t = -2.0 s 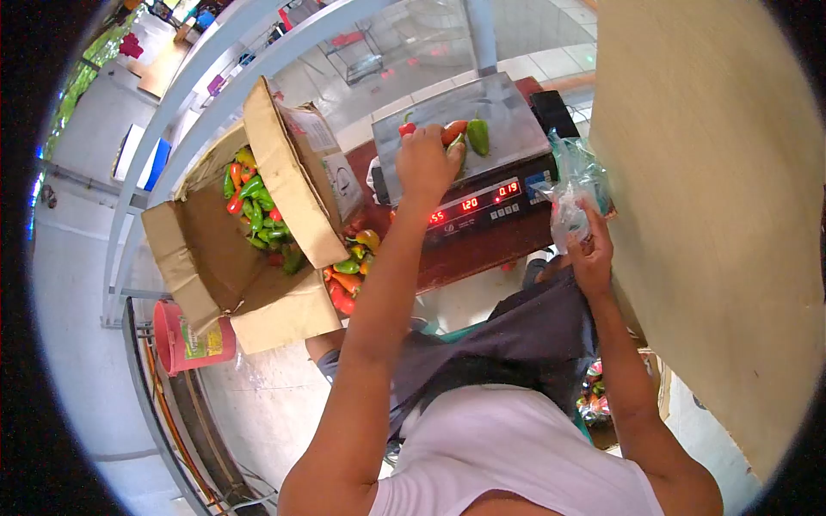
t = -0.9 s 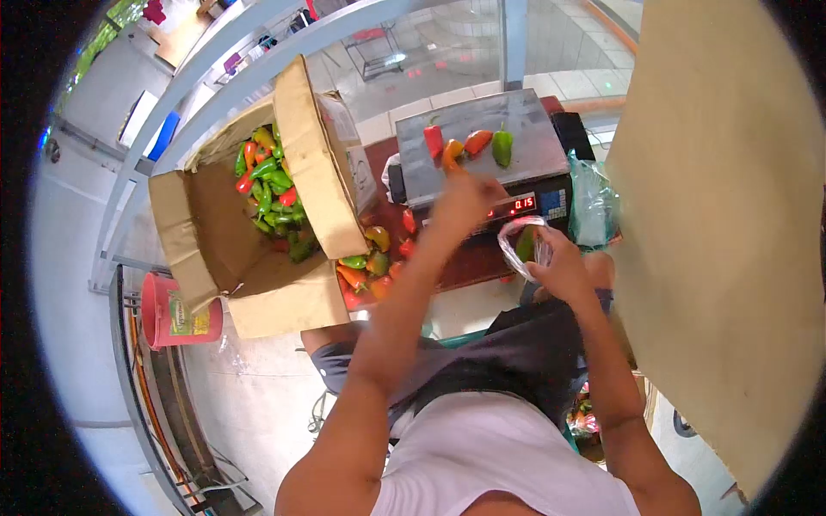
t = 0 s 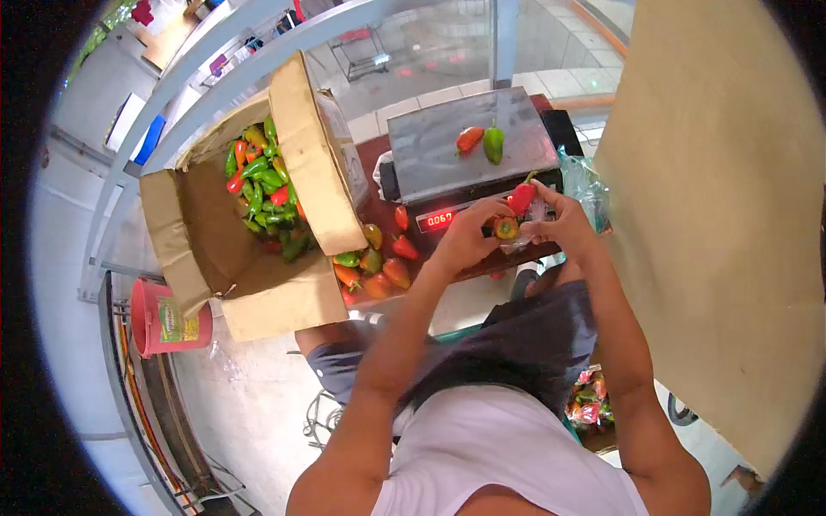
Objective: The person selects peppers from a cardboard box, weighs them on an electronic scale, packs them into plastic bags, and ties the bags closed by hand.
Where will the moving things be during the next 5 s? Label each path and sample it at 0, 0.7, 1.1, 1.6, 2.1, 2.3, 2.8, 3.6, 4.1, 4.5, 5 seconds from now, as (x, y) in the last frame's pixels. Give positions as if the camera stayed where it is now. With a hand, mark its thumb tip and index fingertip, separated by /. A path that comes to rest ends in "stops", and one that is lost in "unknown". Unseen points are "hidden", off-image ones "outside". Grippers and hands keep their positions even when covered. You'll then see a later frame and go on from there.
clear plastic bag: (519, 226) (518, 222) (528, 227) (498, 277) (474, 388) (452, 399) (482, 384) (455, 388) (413, 325) (455, 390) (454, 324)
green pepper: (493, 143) (503, 140) (530, 223) hidden hidden hidden hidden hidden hidden hidden hidden
left hand: (501, 236)/(508, 212) (507, 155)/(496, 126) (532, 221)/(527, 202) (520, 254)/(517, 219) (445, 332)/(415, 326) (391, 308)/(388, 311) (427, 436)/(411, 430) (390, 369)/(398, 367) (453, 414)/(458, 406) (435, 380)/(442, 374) (463, 340)/(456, 329)
right hand: (525, 228)/(532, 185) (528, 242)/(536, 191) (537, 241)/(544, 195) (540, 250)/(534, 237) (479, 443)/(456, 430) (461, 435)/(443, 426) (512, 375)/(506, 370) (449, 365)/(460, 360) (463, 355)/(463, 334) (459, 387)/(438, 326) (469, 309)/(463, 304)

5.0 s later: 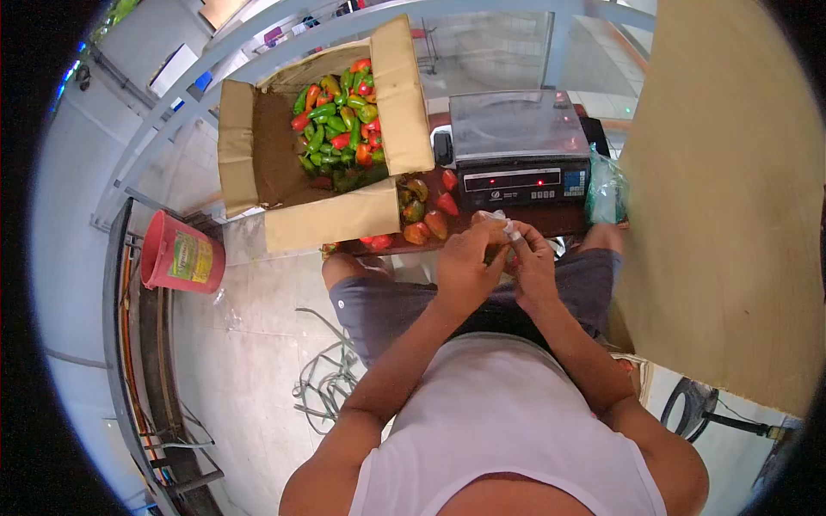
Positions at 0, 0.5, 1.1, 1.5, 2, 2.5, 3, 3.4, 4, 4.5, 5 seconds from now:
clear plastic bag: (499, 239) (503, 239) (523, 266) (618, 355) (609, 372) hidden hidden hidden hidden hidden hidden
clear plastic bag: hidden hidden hidden hidden hidden hidden hidden (611, 192) (613, 188) (638, 215) (572, 200)
handful of green and orange peppers: hidden hidden hidden hidden hidden (340, 167) (335, 161) (353, 66) (533, 142) (523, 128) (523, 128)
left hand: (507, 250)/(505, 234) (504, 251)/(498, 236) (522, 269)/(519, 244) (320, 148)/(323, 142) (357, 182)/(368, 165) (353, 155)/(351, 139) (353, 152)/(350, 136) (401, 45)/(393, 19) (538, 137)/(543, 121) (548, 124)/(548, 107) (560, 188)/(560, 186)
right hand: (512, 231)/(507, 228) (514, 252)/(510, 251) (531, 268)/(536, 260) (645, 371)/(646, 370) (625, 370)/(626, 362) (626, 273)/(621, 259) (624, 223)/(624, 210) (601, 208)/(603, 206) (617, 207)/(613, 210) (656, 206)/(644, 205) (576, 192)/(580, 185)

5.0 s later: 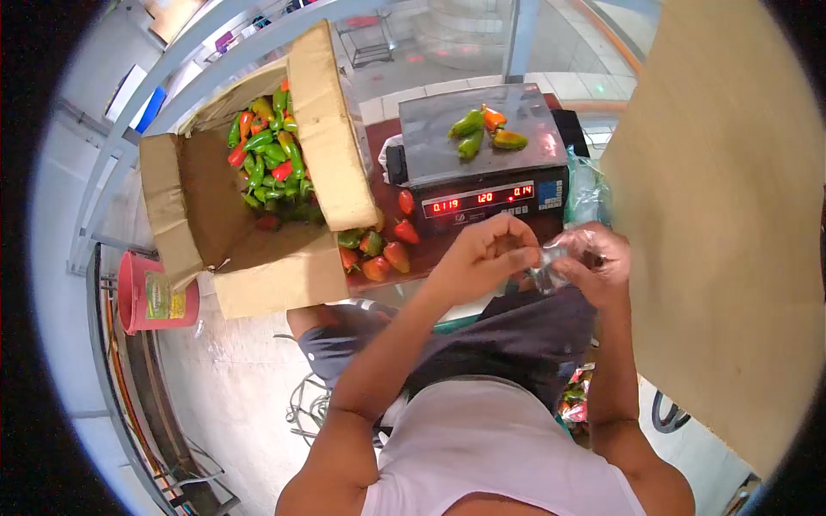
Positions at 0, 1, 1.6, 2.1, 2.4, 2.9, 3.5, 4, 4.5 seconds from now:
clear plastic bag: (552, 266) (507, 271) (502, 280) (458, 264) (475, 293) (506, 267) (496, 290) (502, 283) (498, 253)
left hand: (537, 253)/(537, 248) (490, 311)/(488, 316) (456, 288)/(464, 273) (362, 279)/(368, 284) (415, 322)/(410, 304) (475, 305)/(474, 302) (460, 303)/(456, 288) (464, 306)/(461, 313) (417, 302)/(415, 304)
right hand: (558, 255)/(563, 242) (515, 264)/(516, 257) (517, 261)/(515, 252) (569, 255)/(566, 249) (531, 253)/(533, 249) (531, 255)/(533, 252) (519, 269)/(506, 261) (514, 266)/(505, 253) (593, 222)/(589, 221)

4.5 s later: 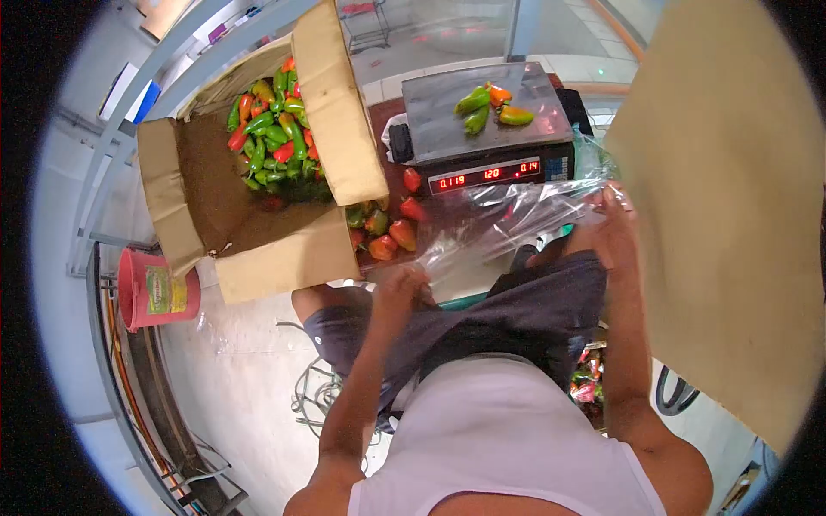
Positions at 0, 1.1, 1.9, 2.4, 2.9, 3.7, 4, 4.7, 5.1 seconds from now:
clear plastic bag: (510, 226) (525, 272) (535, 261) (488, 215) (481, 226) (484, 258) (487, 244) (484, 263) (538, 214)
left hand: (427, 278)/(425, 281) (499, 269)/(496, 260) (497, 282)/(490, 281) (503, 285)/(475, 275) (474, 269)/(466, 263) (455, 253)/(449, 250) (472, 256)/(469, 251) (459, 261)/(462, 247) (305, 197)/(320, 175)
right hand: (604, 195)/(600, 194) (519, 258)/(490, 175) (531, 255)/(495, 175) (496, 255)/(498, 256) (491, 260)/(498, 261) (516, 263)/(516, 246) (517, 244)/(523, 244) (508, 266)/(498, 250) (552, 241)/(563, 220)

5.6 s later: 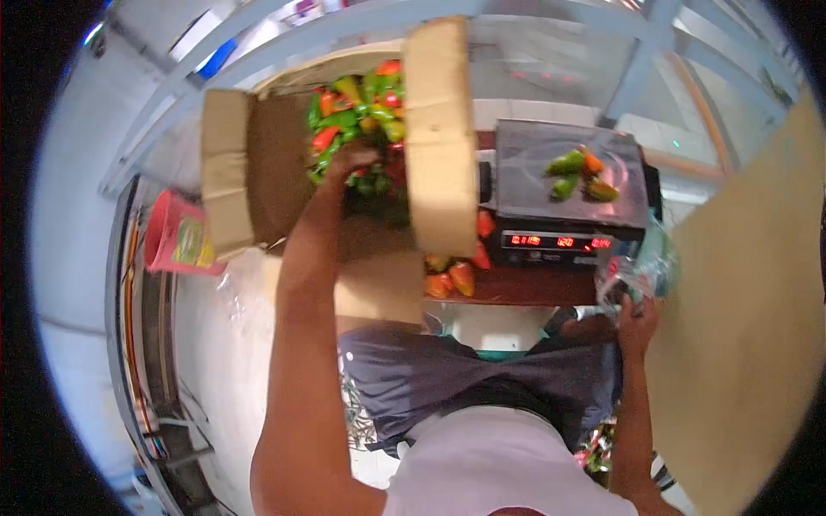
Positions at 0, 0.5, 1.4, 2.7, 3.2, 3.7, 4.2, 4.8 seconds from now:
clear plastic bag: (630, 280) (631, 278) (660, 283) (664, 277) (655, 278) stops
long green pepper: hidden (353, 96) (537, 174) stops
bright red pepper: hidden (404, 90) (508, 166) (573, 162) (372, 188) hidden hidden hidden
small red pepper: hidden hidden hidden hidden hidden hidden (612, 195) (573, 165)
left hand: (386, 162)/(378, 157) (377, 107)/(384, 82) (519, 165)/(508, 156) (583, 178)/(579, 159) (334, 150)/(338, 145) (345, 203)/(340, 196) (598, 211)/(601, 186) (575, 175)/(567, 151)
right hand: (629, 300)/(641, 282) (636, 301)/(648, 281) (648, 302)/(667, 288) (648, 299)/(665, 283) (648, 295)/(663, 278) (644, 298)/(660, 280) (642, 300)/(651, 289) (649, 303)/(660, 286)

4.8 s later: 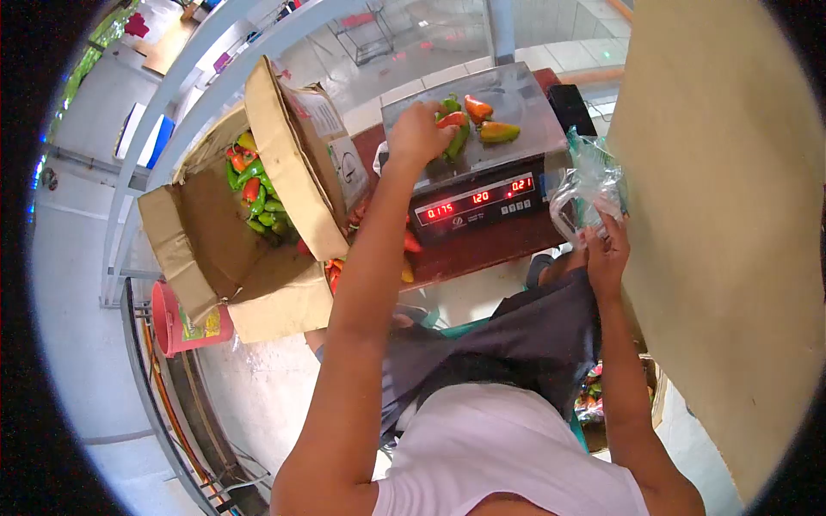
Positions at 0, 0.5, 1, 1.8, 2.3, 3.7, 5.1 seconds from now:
clear plastic bag: (583, 204) (581, 202) (542, 221) (528, 226) (537, 233) (552, 205) (520, 409)
handful of green and orange peppers: (475, 123) (475, 123) (475, 123) (475, 123) (475, 123) (510, 131) hidden
long green pepper: (423, 145) (423, 145) (423, 145) (440, 149) (529, 233) hidden hidden
small red pepper: (450, 121) (475, 123) (526, 219) (529, 229) hidden hidden hidden
left hand: (454, 130)/(440, 110) (473, 140)/(460, 126) (528, 230)/(529, 207) (459, 128)/(451, 124) (540, 211)/(543, 182) (518, 144)/(500, 125) (534, 439)/(534, 423)
right hand: (590, 231)/(596, 208) (582, 232)/(594, 206) (536, 244)/(538, 203) (531, 240)/(534, 211) (538, 226)/(542, 184) (549, 231)/(557, 167) (484, 422)/(454, 358)

